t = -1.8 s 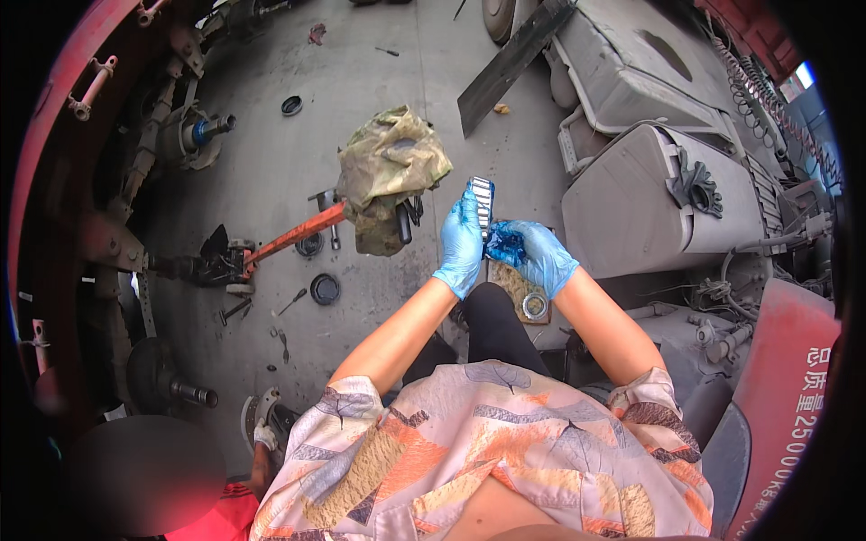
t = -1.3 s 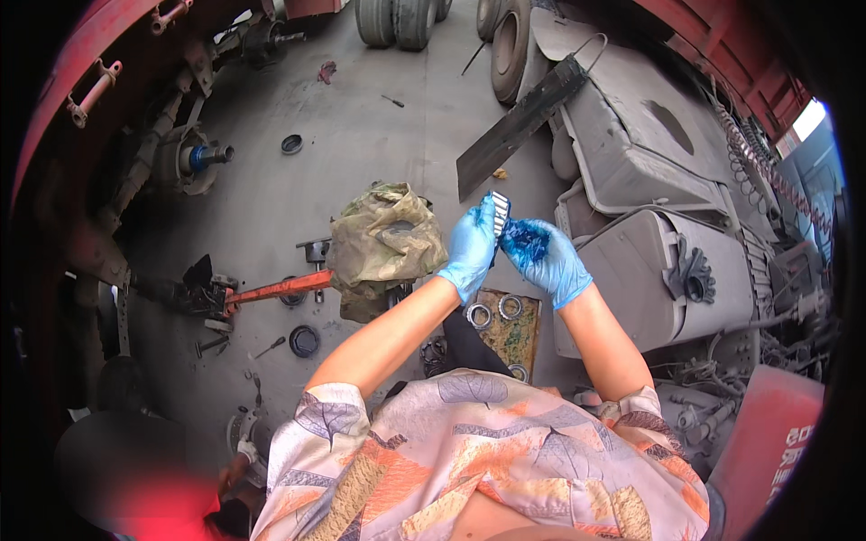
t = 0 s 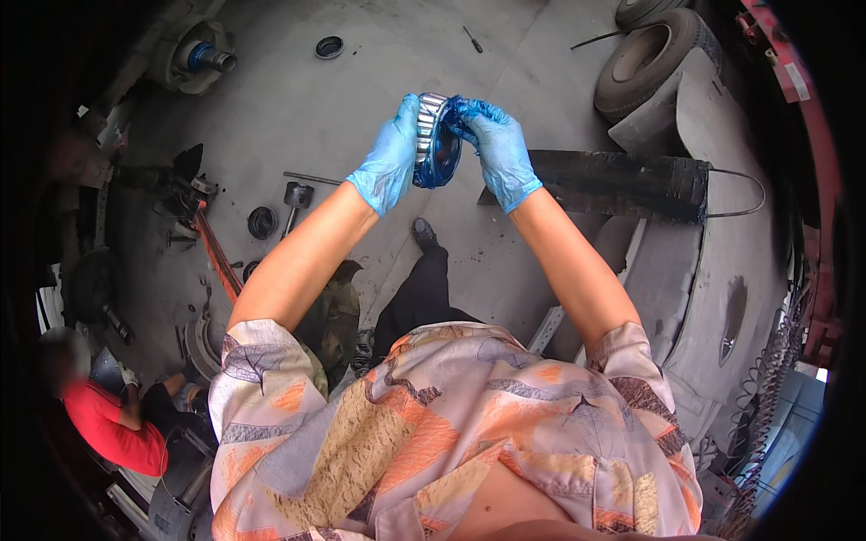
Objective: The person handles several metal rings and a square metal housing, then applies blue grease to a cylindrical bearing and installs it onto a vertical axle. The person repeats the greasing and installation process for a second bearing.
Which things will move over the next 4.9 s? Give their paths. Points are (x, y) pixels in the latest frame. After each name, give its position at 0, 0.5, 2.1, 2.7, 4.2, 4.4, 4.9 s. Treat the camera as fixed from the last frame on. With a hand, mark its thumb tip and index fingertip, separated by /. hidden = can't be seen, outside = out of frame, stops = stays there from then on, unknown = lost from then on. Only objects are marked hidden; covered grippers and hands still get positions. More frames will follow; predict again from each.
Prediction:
tapered roller bearing: (436, 139) (424, 63) (243, 95) (190, 95) (199, 105) (218, 107) (224, 107)
left hand: (413, 96)/(445, 110) (387, 36)/(416, 41) (201, 100)/(229, 93) (208, 75)/(188, 86) (215, 98)/(197, 107) (232, 92)/(213, 102) (237, 96)/(218, 105)
right hand: (465, 110)/(457, 106) (462, 56)/(452, 56) (224, 90)/(217, 92) (181, 84)/(162, 93) (171, 61)/(160, 78) (185, 103)/(182, 118) (197, 99)/(192, 117)

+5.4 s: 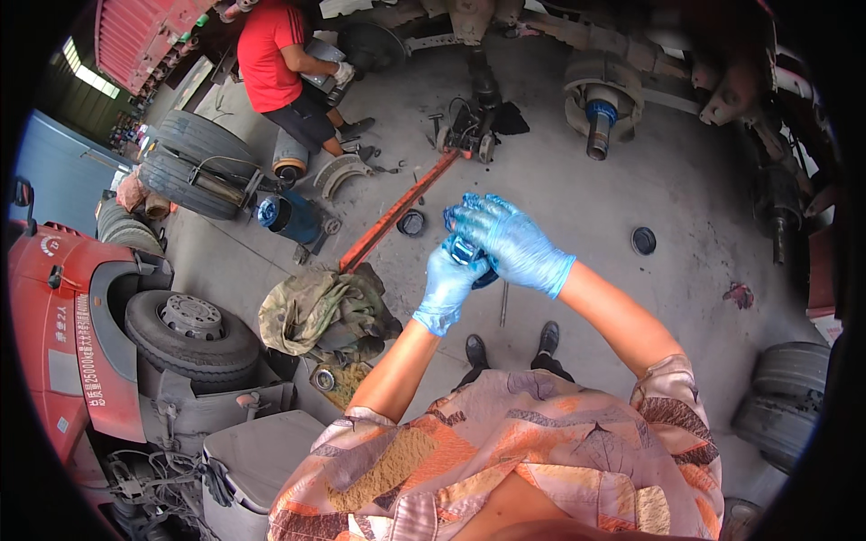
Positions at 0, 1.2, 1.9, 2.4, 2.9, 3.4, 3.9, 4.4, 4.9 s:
tapered roller bearing: (470, 256) (490, 236) (491, 230) (491, 208) (466, 215) (467, 237) (463, 257) (468, 245) (465, 233)
left hand: (491, 258)/(481, 237) (513, 252)/(491, 245) (513, 250)/(491, 237) (495, 232)/(480, 216) (447, 222)/(446, 216) (435, 211)/(456, 211) (432, 215)/(474, 212) (432, 215)/(473, 213) (430, 221)/(444, 213)
right hand: (483, 242)/(459, 219) (503, 219)/(497, 206) (507, 212)/(501, 199) (495, 221)/(484, 225) (514, 197)/(505, 174) (491, 276)/(478, 251) (460, 264)/(447, 227) (478, 256)/(463, 232) (506, 272)/(499, 244)

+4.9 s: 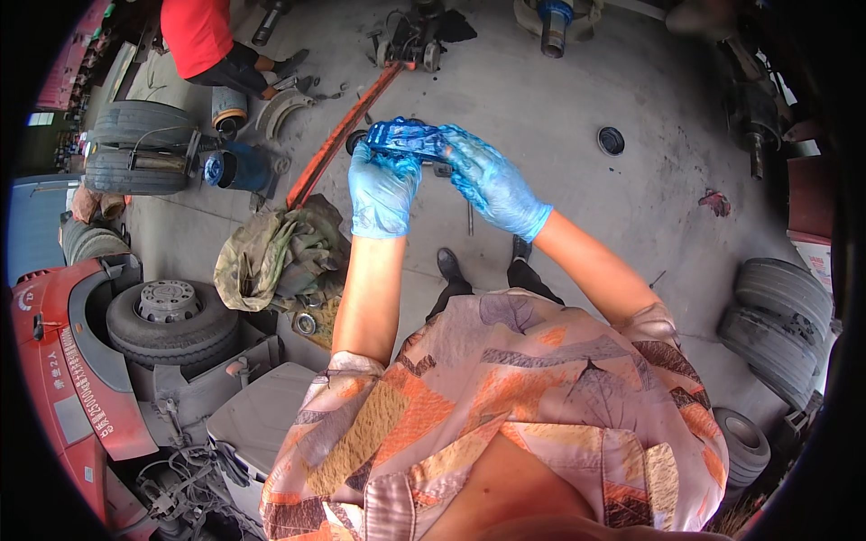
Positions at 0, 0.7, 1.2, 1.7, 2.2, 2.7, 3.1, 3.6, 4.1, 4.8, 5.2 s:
tapered roller bearing: (406, 141) (411, 143) (442, 173) (437, 160) (415, 145) (416, 147) (424, 150) (430, 173) (453, 185) (459, 181) (479, 172)
left hand: (366, 135)/(379, 124) (368, 139)/(383, 123) (380, 125)/(428, 121) (380, 128)/(427, 125) (365, 125)/(418, 123) (374, 132)/(405, 120) (380, 142)/(397, 131) (386, 146)/(411, 138) (409, 136)/(450, 135) (419, 131)/(455, 135) (445, 119)/(474, 127)
right hand: (459, 177)/(446, 147) (466, 179)/(457, 152) (422, 148)/(410, 135) (453, 124)/(438, 130) (437, 175)/(429, 157) (423, 166)/(407, 128) (470, 174)/(458, 128) (466, 147)/(456, 126) (445, 169)/(432, 135) (438, 153)/(441, 150) (472, 142)/(463, 124)

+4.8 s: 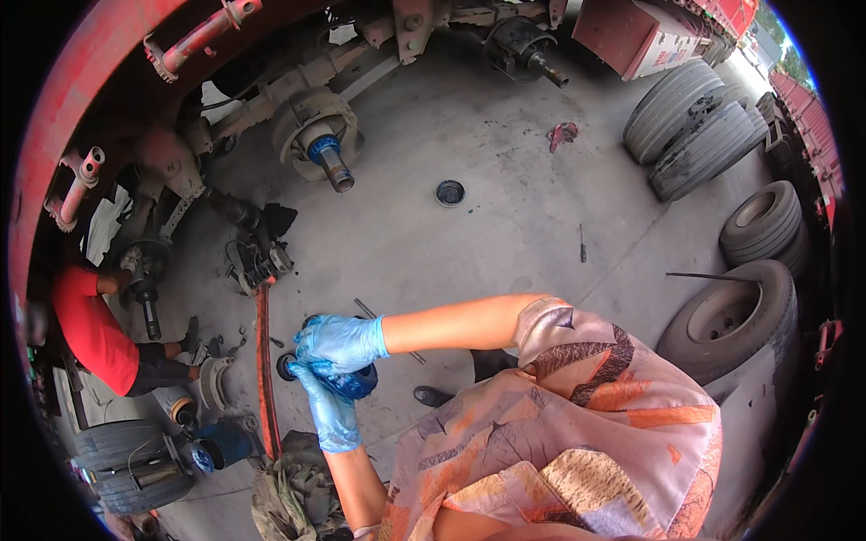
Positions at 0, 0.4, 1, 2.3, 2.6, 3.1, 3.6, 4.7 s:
tapered roller bearing: (344, 371) (349, 354) (341, 334) (312, 421) (320, 421) (312, 419) (313, 426) (304, 412)
left hand: (288, 366)/(315, 341) (293, 347)/(321, 325) (286, 357)/(310, 326) (278, 443)/(285, 422) (283, 438)/(290, 418) (288, 446)/(287, 416) (289, 438)/(295, 423) (277, 445)/(280, 412)
right hand: (313, 367)/(316, 360) (325, 341)/(312, 331) (319, 295)/(314, 310) (340, 398)/(328, 400) (300, 408)/(286, 411) (342, 410)/(326, 407) (348, 422)/(318, 432) (320, 378)/(325, 394)

